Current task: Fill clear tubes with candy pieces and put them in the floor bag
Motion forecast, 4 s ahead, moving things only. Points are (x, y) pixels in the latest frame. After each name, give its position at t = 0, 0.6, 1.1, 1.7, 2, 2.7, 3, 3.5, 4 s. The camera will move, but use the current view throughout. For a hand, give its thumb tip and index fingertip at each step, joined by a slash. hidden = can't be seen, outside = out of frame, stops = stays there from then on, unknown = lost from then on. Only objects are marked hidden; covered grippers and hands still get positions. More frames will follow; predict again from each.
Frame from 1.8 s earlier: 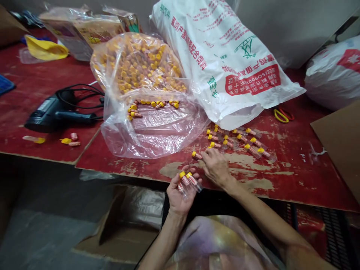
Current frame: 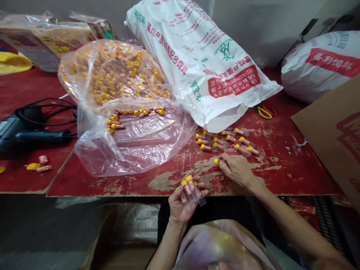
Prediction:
first bunch of yellow-capped candy tubes: (192, 190) (192, 188) (184, 183) (187, 183) (188, 181) (191, 174) (185, 176) (167, 175) (177, 174)
yellow-capped candy tube: (219, 162) (219, 165) (189, 172) hidden hidden hidden hidden hidden hidden
yellow-capped candy tube: (206, 148) (206, 148) (206, 148) (205, 151) (205, 155) (202, 166) hidden hidden hidden
left hand: (185, 186)/(190, 169) (187, 182)/(192, 171) (183, 183)/(181, 169) (180, 183)/(183, 167) (180, 181)/(185, 164) (184, 176)/(188, 164) (183, 176)/(183, 171) (166, 172)/(165, 168) (167, 170)/(176, 159)
right hand: (219, 161)/(220, 162) (221, 162)/(221, 165) (192, 175)/(188, 171) (208, 155)/(209, 153) (229, 163)/(234, 167) (194, 180)/(193, 173) (188, 181)/(186, 170) (174, 188)/(172, 166) (240, 155)/(243, 150)

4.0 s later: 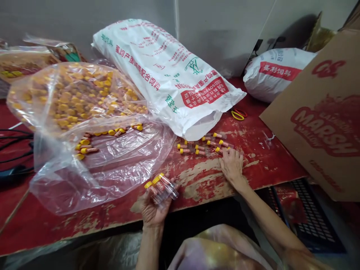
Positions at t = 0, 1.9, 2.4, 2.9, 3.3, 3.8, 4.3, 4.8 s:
first bunch of yellow-capped candy tubes: (161, 190) hidden hidden (181, 188) (177, 189) (157, 204) (125, 234) (120, 237)
yellow-capped candy tube: (233, 151) (233, 151) (233, 148) (226, 167) (206, 173) (167, 184) hidden hidden

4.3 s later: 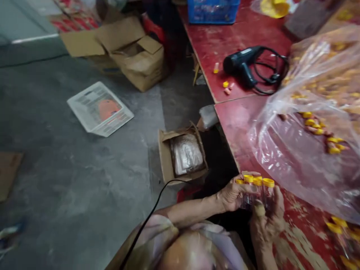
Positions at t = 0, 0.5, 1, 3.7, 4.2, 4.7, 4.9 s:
first bunch of yellow-capped candy tubes: (256, 191) (260, 192) (279, 204) (333, 206) (313, 190) (299, 178) (296, 176)
left hand: (258, 191)/(260, 177) (269, 195)/(262, 177) (294, 209)/(280, 191) (348, 209)/(337, 199) unknown
right hand: (258, 199)/(276, 188) (250, 196)/(283, 188) (269, 207)/(306, 190) (331, 209)/(346, 200) unknown

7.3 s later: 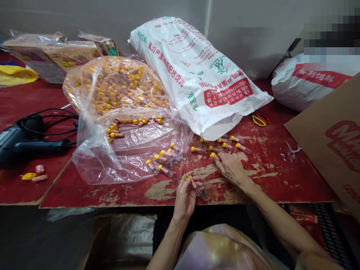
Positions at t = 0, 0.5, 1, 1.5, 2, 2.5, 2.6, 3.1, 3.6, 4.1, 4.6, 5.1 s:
yellow-capped candy tube: (214, 149) (214, 149) (214, 149) (207, 161) (198, 178) hidden hidden hidden hidden hidden hidden hidden
yellow-capped candy tube: (197, 150) (197, 150) (197, 150) (197, 150) (197, 150) (196, 150) (200, 156) (199, 163) (198, 172) hidden hidden hidden
yellow-capped candy tube: (205, 141) (205, 141) (205, 141) (205, 141) (205, 141) (205, 141) (205, 141) (205, 141) (205, 141) (203, 141) (205, 153) (208, 171)
left hand: (193, 177)/(192, 172) (200, 176)/(196, 172) (193, 178)/(195, 169) (195, 178)/(198, 171) (189, 178)/(191, 169) (184, 180)/(191, 171) (184, 180)/(192, 170) (188, 177)/(194, 170) (184, 178)/(188, 167) (181, 181)/(188, 169) (184, 179)/(192, 169) (189, 179)/(193, 168)
right hand: (217, 161)/(218, 161) (214, 169)/(216, 172) (215, 153)/(216, 149) (218, 164)/(222, 167) (202, 179)/(201, 177) (197, 153)/(198, 151) (202, 155)/(204, 156) (217, 162)/(220, 166) (202, 175)/(199, 171) (203, 144)/(202, 140) (221, 165)/(223, 167) (211, 169)/(209, 170)

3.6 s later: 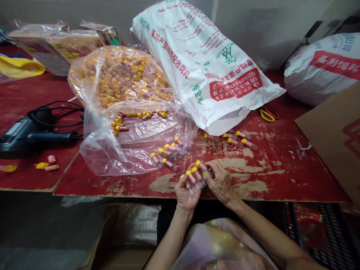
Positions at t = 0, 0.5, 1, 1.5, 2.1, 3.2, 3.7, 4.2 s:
second bunch of yellow-capped candy tubes: (194, 177) (196, 178) (196, 178) (198, 175) (194, 179) (196, 176) (196, 176) (187, 174)
yellow-capped candy tube: (209, 137) (208, 135) (210, 148) (213, 166) hidden hidden hidden hidden
yellow-capped candy tube: (248, 143) (248, 143) (248, 143) (248, 143) (244, 141) (223, 161) (211, 167) hidden
left hand: (188, 172)/(192, 161) (185, 175)/(192, 164) (188, 173)/(196, 163) (193, 174)/(197, 163) (188, 175)/(193, 171) (185, 173)/(191, 169) (183, 173)/(185, 170) unknown
right hand: (206, 171)/(203, 166) (208, 139)/(207, 135) (226, 160)/(228, 163) (215, 164)/(213, 165) (233, 144)/(234, 140) (226, 162)/(222, 162) (212, 171)/(210, 165) (194, 174)/(193, 161)

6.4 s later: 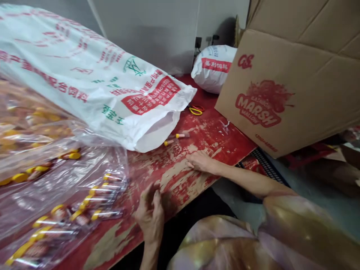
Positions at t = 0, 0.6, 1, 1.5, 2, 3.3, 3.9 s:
yellow-capped candy tube: (190, 163) (178, 182) (165, 202) (160, 201) hidden hidden hidden
yellow-capped candy tube: (170, 142) (170, 142) (170, 142) (170, 142) (170, 142) (161, 188) hidden
right hand: (188, 162)/(189, 162) (172, 187)/(172, 182) (183, 138)/(183, 136) (188, 155)/(192, 158) (165, 174)/(164, 171) (160, 190)/(161, 187) (163, 140)/(162, 136)

